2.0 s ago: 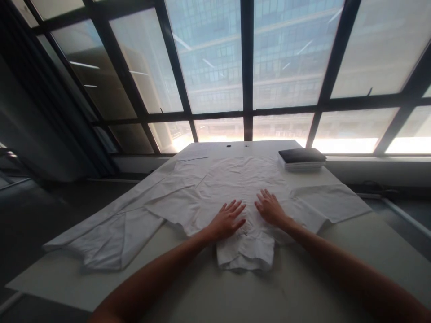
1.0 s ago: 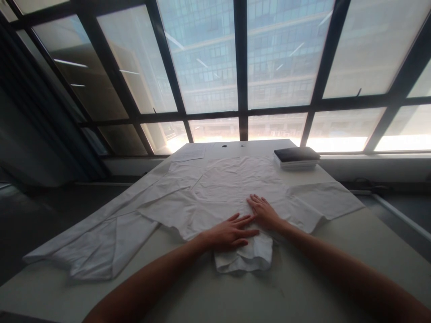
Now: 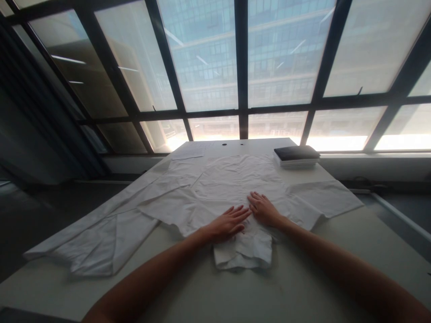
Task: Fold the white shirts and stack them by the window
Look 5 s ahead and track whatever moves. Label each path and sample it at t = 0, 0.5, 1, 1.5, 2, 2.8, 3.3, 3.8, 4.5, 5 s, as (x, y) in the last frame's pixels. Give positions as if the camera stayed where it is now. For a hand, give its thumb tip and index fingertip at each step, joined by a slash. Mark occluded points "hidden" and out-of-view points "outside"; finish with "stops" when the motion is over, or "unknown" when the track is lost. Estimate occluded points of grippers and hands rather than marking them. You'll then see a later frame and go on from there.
left hand: (246, 227)/(253, 212) (218, 203)/(217, 194) (221, 203)/(220, 194) (223, 204)/(224, 195) unknown
right hand: (251, 206)/(247, 197) (265, 198)/(267, 189) (265, 198)/(267, 190) (265, 198)/(266, 190) (265, 199)/(266, 191) (263, 208)/(263, 197) (263, 209)/(263, 197) (265, 210)/(263, 198) (237, 197)/(234, 187) (265, 179)/(268, 174)

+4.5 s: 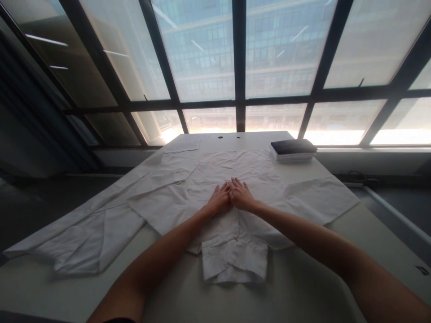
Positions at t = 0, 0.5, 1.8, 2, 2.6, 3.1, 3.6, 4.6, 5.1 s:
left hand: (234, 199)/(239, 187) (233, 195)/(236, 185) (236, 195)/(235, 186) (235, 200)/(233, 189) (214, 179)/(210, 174) (234, 180)/(235, 174) (233, 182)/(234, 174) (214, 167)/(213, 163) (235, 168)/(236, 163)
right hand: (231, 192)/(228, 182) (261, 174)/(264, 168) (257, 173)/(259, 167) (256, 176)/(258, 170) (257, 177)/(258, 171) (249, 176)/(249, 169) (250, 169)/(251, 163) (239, 173)/(238, 167) (234, 169)/(233, 162)

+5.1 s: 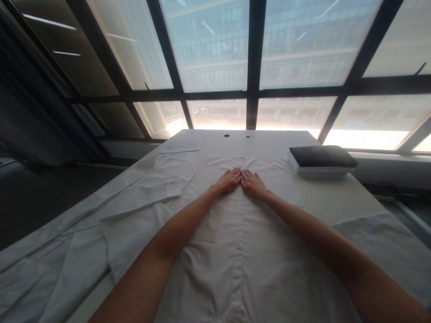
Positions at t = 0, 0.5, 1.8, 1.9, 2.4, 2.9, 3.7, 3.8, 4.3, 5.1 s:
left hand: (242, 179)/(244, 172) (232, 167)/(232, 162) (223, 171)/(221, 166) (225, 174)/(224, 168) (230, 195)/(231, 186) (212, 192)/(209, 184) (244, 212)/(242, 199) stops
right hand: (241, 181)/(241, 171) (261, 165)/(264, 160) (273, 168)/(277, 163) (271, 169)/(274, 163) (256, 196)/(258, 185) (273, 193)/(275, 183) (268, 195)/(272, 185) (255, 200)/(256, 188) (282, 191)/(285, 182) (261, 186)/(264, 177)

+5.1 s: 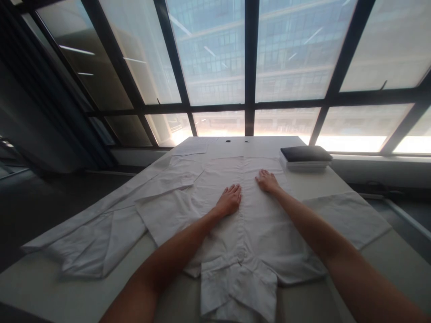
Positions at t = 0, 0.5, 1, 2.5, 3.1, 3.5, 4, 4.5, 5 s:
right hand: (257, 178)/(260, 171) (273, 175)/(276, 170) (273, 175)/(276, 171) (274, 175)/(276, 172) (240, 194)/(237, 186) (260, 183)/(261, 176) (266, 181)/(267, 176) (266, 182)/(266, 177) unknown

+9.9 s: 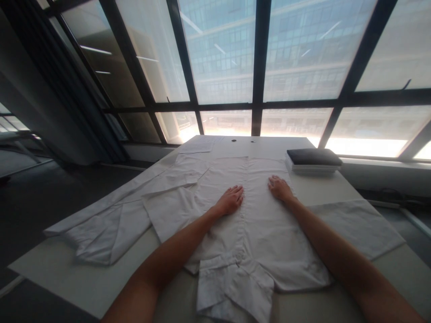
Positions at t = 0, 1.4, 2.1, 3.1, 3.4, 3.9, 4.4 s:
right hand: (269, 183)/(269, 178) (270, 184)/(269, 179) (275, 181)/(279, 176) (261, 174)/(263, 169) (256, 174)/(258, 168) (254, 177)/(256, 172) (261, 179)/(263, 174)

